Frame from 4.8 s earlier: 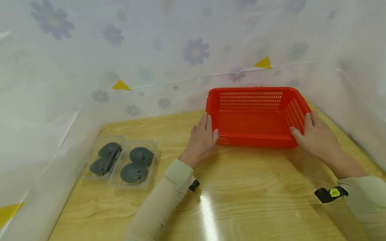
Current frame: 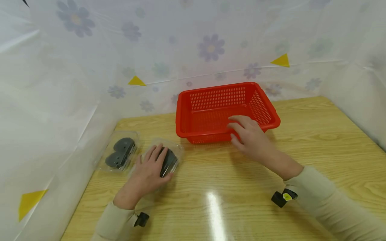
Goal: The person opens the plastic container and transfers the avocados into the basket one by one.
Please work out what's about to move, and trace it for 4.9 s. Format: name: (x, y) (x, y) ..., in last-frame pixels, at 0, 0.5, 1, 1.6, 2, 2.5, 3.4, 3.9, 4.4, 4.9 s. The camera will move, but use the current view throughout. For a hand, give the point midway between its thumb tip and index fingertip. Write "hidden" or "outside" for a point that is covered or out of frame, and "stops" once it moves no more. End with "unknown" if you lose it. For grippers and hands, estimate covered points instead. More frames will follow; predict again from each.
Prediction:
clear plastic clamshell container: (162, 162) (171, 164) (181, 168) (187, 168) (190, 166) (201, 164) (221, 162) stops
dark green avocado: (169, 159) (178, 162) (191, 164) (198, 165) (200, 163) (211, 162) (232, 162) (234, 163) (233, 160) (233, 160)
dark green avocado: hidden hidden hidden hidden (182, 169) (193, 166) (212, 164) (214, 163) (212, 161) (212, 161)
left hand: (172, 161) (181, 167) (195, 170) (199, 172) (189, 172) (197, 171) (217, 169) (220, 168) (238, 173) (247, 171)
right hand: (232, 132) (216, 148) (204, 160) (207, 165) (212, 166) (225, 167) (248, 168) (250, 166) (255, 172) (257, 178)

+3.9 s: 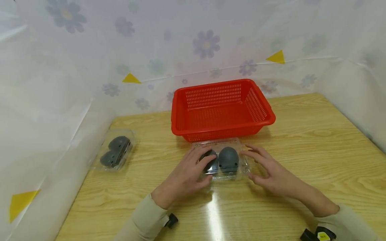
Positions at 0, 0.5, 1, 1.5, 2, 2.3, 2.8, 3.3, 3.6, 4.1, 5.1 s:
left hand: (215, 166) (233, 170) (242, 168) (237, 169) (229, 170) (228, 170) (229, 170) (230, 169) (229, 170) (232, 170) (236, 163)
right hand: (245, 164) (250, 169) (252, 175) (253, 176) (253, 176) (253, 175) stops

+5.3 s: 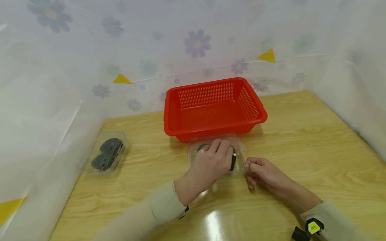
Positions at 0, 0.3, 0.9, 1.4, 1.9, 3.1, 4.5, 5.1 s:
clear plastic clamshell container: (217, 155) (216, 155) (218, 156) (217, 157) (212, 157) (201, 159) stops
dark green avocado: (230, 157) (230, 157) (230, 157) (227, 163) (223, 168) (214, 171) (210, 169) (210, 169)
dark green avocado: (204, 151) (204, 151) (204, 151) (206, 163) (201, 169) (187, 174) stops
left hand: (227, 152) (223, 146) (206, 139) (194, 140) (188, 146) (182, 156) (176, 159) (186, 169)
right hand: (248, 172) (249, 172) (251, 175) (253, 178) (251, 182) (229, 163) (210, 169) (208, 169)

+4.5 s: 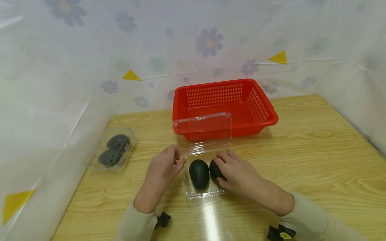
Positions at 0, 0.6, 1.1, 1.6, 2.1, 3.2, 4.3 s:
dark green avocado: (218, 170) (218, 170) (217, 170) (217, 170) (224, 165) (251, 132) (249, 108)
left hand: (184, 158) (194, 168) (200, 173) (199, 173) unknown
right hand: (217, 170) (215, 169) (214, 171) (215, 169) (219, 164) (246, 132) (246, 108)

